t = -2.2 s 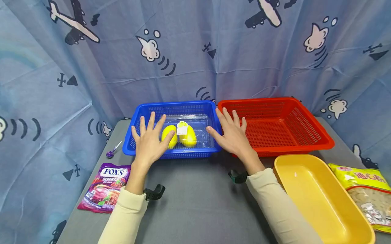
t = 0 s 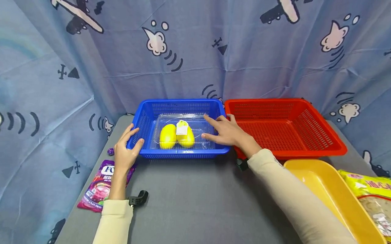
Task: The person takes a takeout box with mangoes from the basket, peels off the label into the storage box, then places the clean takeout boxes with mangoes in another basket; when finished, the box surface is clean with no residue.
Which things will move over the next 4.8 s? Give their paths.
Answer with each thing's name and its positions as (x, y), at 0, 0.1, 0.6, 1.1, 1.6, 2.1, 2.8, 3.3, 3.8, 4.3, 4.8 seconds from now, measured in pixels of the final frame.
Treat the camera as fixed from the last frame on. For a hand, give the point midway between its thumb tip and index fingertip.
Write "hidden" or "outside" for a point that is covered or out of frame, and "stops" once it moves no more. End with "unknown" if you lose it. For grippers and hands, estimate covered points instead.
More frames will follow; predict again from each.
clear takeout box with mangoes: (183, 133) (183, 133) (183, 129) (187, 127) (190, 123) (199, 113) (227, 113) (244, 129) (240, 164) (240, 190) (243, 195)
white and yellow label sticker: (182, 128) (182, 128) (179, 125) (183, 124) (187, 117) (200, 107) (228, 106) (244, 123) (239, 157) (238, 183) (237, 187)
right hand: (210, 125) (209, 125) (208, 121) (211, 118) (218, 113) (232, 106) (264, 106) (283, 124) (281, 155) (280, 180) (275, 187)

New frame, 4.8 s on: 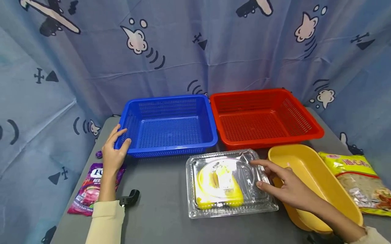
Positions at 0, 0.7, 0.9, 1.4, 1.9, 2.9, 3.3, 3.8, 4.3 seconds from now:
left hand: (135, 135) (135, 135) (135, 135) (142, 130) (205, 165) (217, 172) stops
right hand: (259, 173) (261, 177) (260, 176) (248, 166) (230, 169) (233, 170) stops

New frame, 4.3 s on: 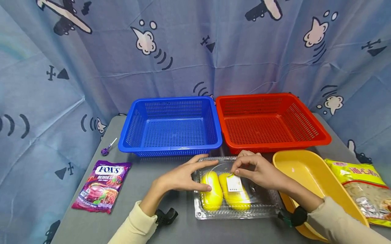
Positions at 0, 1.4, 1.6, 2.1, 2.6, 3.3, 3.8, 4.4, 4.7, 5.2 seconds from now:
white and yellow label sticker: (234, 182) (262, 187) (263, 186) (288, 169) (289, 172) stops
right hand: (239, 173) (261, 177) (266, 174) (295, 161) (298, 169) (295, 172) (292, 171) (295, 170) (292, 174) (295, 173)

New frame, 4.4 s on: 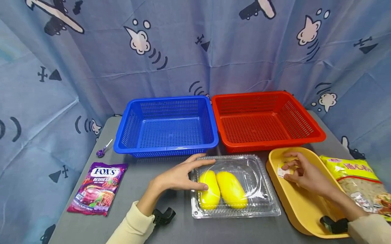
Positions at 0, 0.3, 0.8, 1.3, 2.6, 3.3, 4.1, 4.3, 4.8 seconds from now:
clear takeout box with mangoes: (233, 186) (233, 186) (233, 186) (232, 187) (231, 190) (231, 194) (238, 161) (242, 144) (254, 116)
right hand: (291, 167) (288, 171) (291, 170) (293, 172) (312, 128) stops

